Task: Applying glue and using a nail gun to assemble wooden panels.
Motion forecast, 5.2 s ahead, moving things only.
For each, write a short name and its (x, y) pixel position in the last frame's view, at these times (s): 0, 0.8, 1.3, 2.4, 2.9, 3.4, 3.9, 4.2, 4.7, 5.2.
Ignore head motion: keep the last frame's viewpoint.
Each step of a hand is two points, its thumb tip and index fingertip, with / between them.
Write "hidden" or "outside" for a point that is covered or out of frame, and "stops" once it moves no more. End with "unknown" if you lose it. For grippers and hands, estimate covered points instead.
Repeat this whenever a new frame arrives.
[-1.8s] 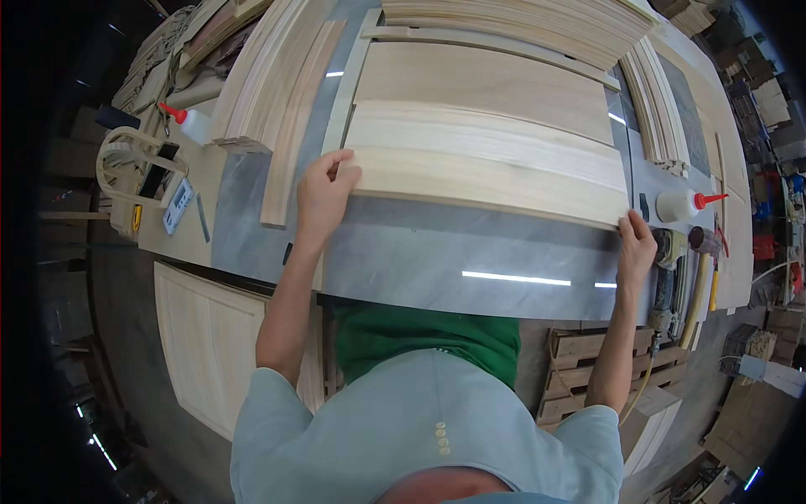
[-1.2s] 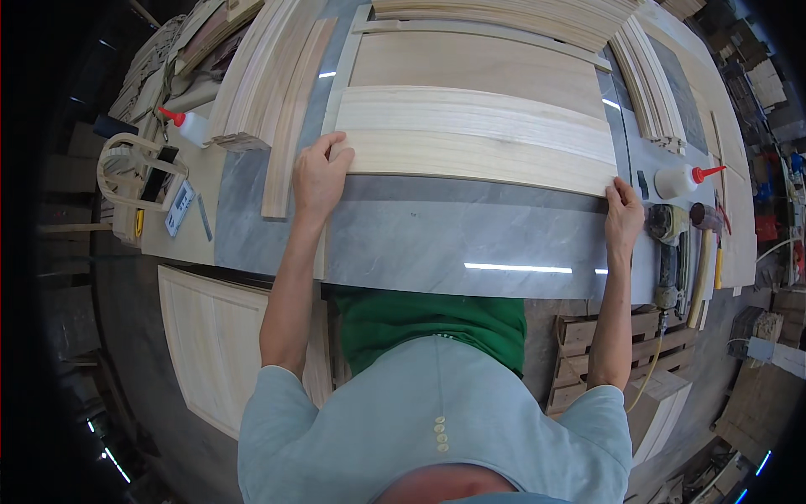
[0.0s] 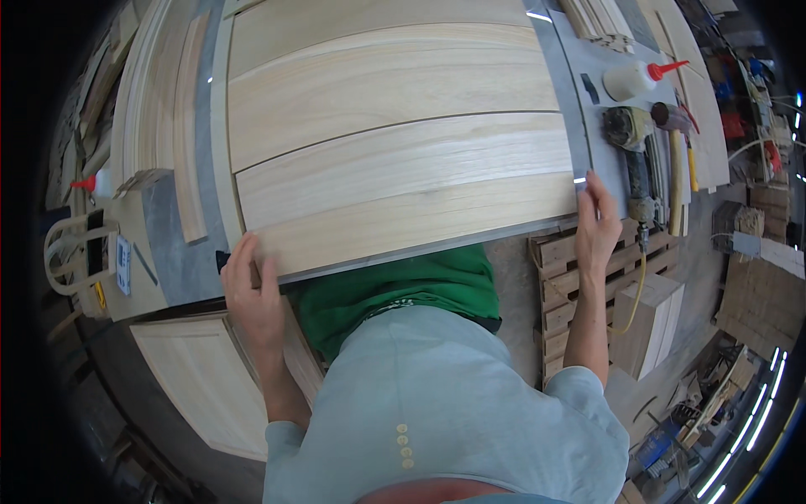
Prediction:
small black spacer: (589, 87) (588, 88) (586, 84) (406, 160) (311, 136) (300, 139) stops
small black spacer: (592, 93) (591, 95) (589, 91) (402, 142) (511, 102) (524, 109) (537, 107) (526, 105) stops
small black spacer: (222, 261) (222, 261) (222, 261) (222, 261) (222, 261) (222, 261) (222, 261) (220, 259) (223, 260) (322, 206)
small black spacer: (222, 263) (222, 263) (222, 263) (222, 263) (222, 263) (222, 263) (222, 263) (221, 260) (224, 261) (323, 206)
left hand: (269, 260)/(254, 237) (281, 261)/(269, 239) (294, 263)/(284, 238) (412, 180)/(401, 136) (310, 136)/(314, 121) (264, 165)/(258, 141) (226, 254)/(211, 237) (233, 258)/(217, 241) (225, 266)/(219, 255) (333, 207)/(328, 181)
right hand: (584, 193)/(590, 179) (585, 77)/(595, 83) (585, 72)/(594, 71) (410, 149)/(409, 132) (521, 101)/(517, 88) (535, 104)/(529, 98) (560, 100)/(552, 95) (555, 99)/(550, 88) (480, 144)/(471, 133) (334, 202)/(332, 199)

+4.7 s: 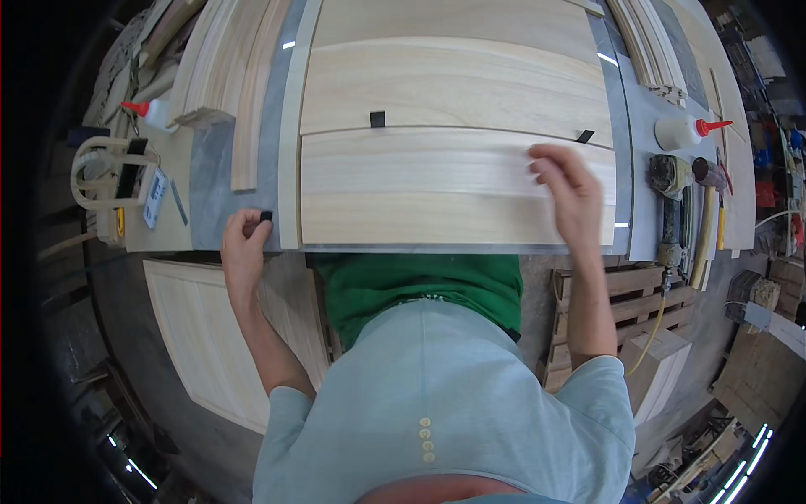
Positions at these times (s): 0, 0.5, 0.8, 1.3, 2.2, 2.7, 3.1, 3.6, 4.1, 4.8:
small black spacer: (264, 218) (394, 183) (431, 180) (421, 172) (374, 30) (377, 34) (376, 32) (373, 34) (372, 36) (377, 32)
small black spacer: (266, 219) (396, 183) (434, 179) (423, 168) (561, 83) (572, 60) (559, 47) (572, 48) (583, 57) (557, 44)
left hand: (261, 227)/(257, 215) (395, 190)/(396, 165) (419, 186)/(425, 166) (418, 167)/(423, 158) (374, 34)/(379, 28) (373, 40)/(378, 36) (369, 38)/(375, 35) (367, 41)/(371, 35) (365, 41)/(370, 36) (370, 34)/(376, 27)
right hand: (540, 164)/(533, 152) (397, 185)/(394, 183) (443, 174)/(440, 178) (442, 162)/(443, 166) (575, 94)/(569, 84) (583, 67)/(579, 60) (571, 57)/(565, 51) (583, 58)/(580, 54) (593, 65)/(590, 61) (571, 58)/(568, 51)

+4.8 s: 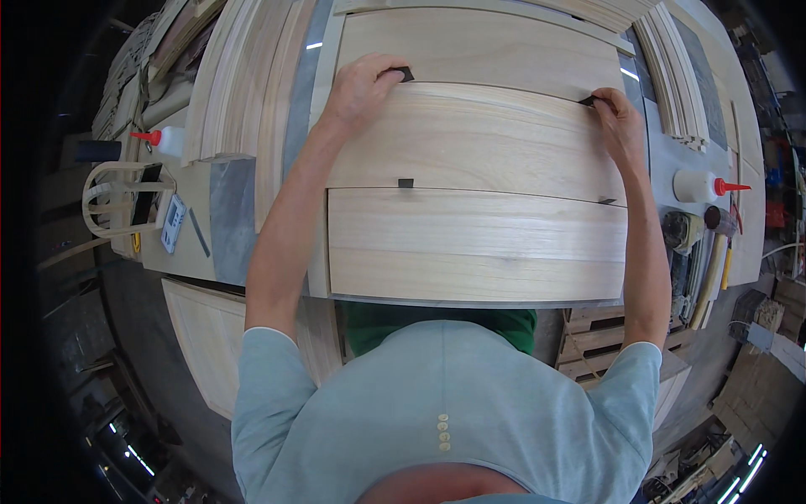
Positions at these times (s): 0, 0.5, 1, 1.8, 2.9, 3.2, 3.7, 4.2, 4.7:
pale wooden panel with whitish band: (479, 244) (479, 244) (479, 237) (479, 231) (476, 236) (481, 217) stops
left hand: (394, 73)/(400, 63) (373, 91)/(377, 65) (464, 301)/(473, 257) (464, 298)/(469, 256) (461, 298)/(463, 260) (469, 297)/(469, 256) (470, 296)/(470, 255) (286, 185)/(259, 171) (280, 172)/(257, 161)
right hand: (598, 102)/(595, 94) (601, 103)/(598, 94) (600, 99)/(598, 93) (630, 238)/(634, 224) (632, 162)/(636, 146) (634, 115)/(637, 102) (628, 108)/(630, 93) (651, 192)/(653, 174) (650, 228)/(651, 210)

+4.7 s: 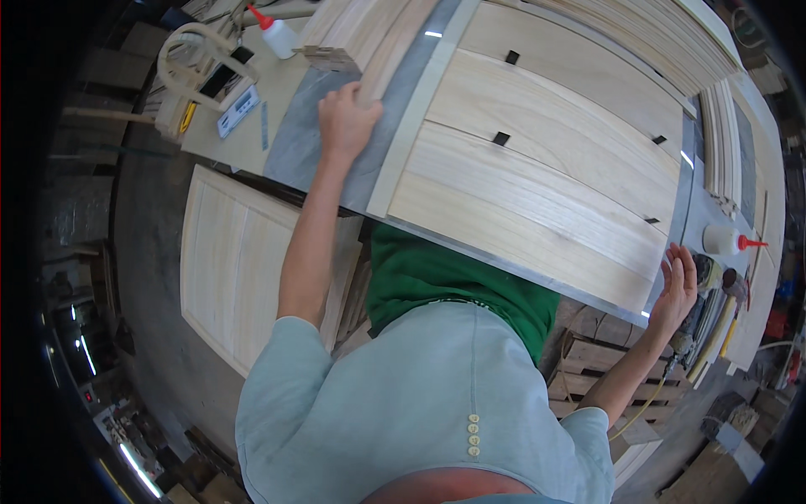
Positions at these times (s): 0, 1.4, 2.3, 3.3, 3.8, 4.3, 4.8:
pair of pinkish-tan wooden strips: (394, 48) (595, 225) (587, 228) stops
bunch of pale wooden strips: hidden (729, 163) (725, 148) (753, 175) (638, 225) (561, 256) (559, 250)
left hand: (373, 101)/(354, 83) (453, 203)/(480, 180) (447, 211)/(472, 186) (554, 214)/(579, 162) (542, 250)/(576, 203) (486, 255)/(531, 229) (488, 250)/(528, 222)
right hand: (679, 261)/(681, 247) (705, 205)/(708, 202) (726, 188)/(726, 186) (710, 236)/(700, 200) (605, 287)/(604, 262) (645, 301)/(652, 292) (647, 301)/(652, 293)

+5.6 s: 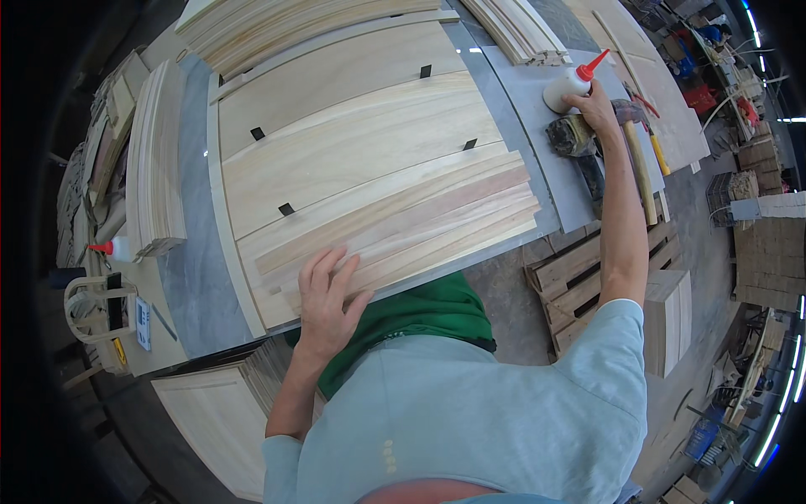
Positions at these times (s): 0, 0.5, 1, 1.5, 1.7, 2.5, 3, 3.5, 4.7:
white glue bottle with red nozzle: (567, 89) (490, 137) (397, 217) (436, 156) (378, 173) (324, 193) (344, 185) (455, 156) (592, 151)
left hand: (360, 293)/(355, 258) (410, 251)/(385, 192) (381, 225)/(365, 189) (278, 280)/(264, 260) (277, 279)/(262, 260) (280, 280)/(255, 256) (280, 280)/(264, 260) (276, 282)/(261, 262) (271, 296)/(258, 269)
right hand: (560, 94)/(574, 79) (486, 160)/(488, 102) (431, 249)/(407, 192) (466, 161)/(448, 132) (388, 182)/(378, 151) (310, 209)/(318, 180) (328, 198)/(340, 167) (453, 156)/(460, 136) (604, 154)/(599, 131)

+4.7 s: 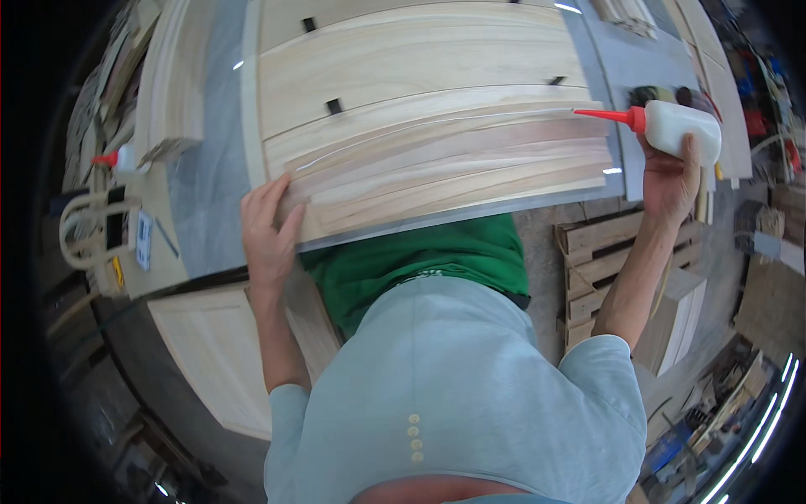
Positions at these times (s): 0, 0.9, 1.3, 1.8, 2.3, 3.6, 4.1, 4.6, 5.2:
white glue bottle with red nozzle: (679, 131) (385, 109) (424, 101) (542, 106) (639, 133) (416, 132) (495, 129) (596, 142) (673, 159)
left hand: (295, 210)/(285, 177) (310, 197)/(306, 173) unknown
right hand: (690, 138)/(684, 115) (379, 117)/(389, 87) (420, 106)/(429, 79) (546, 110)/(551, 85) (644, 137)/(648, 120) (412, 142)/(424, 106) (494, 134)/(505, 104) (601, 148)/(607, 128) (675, 159)/(683, 147)

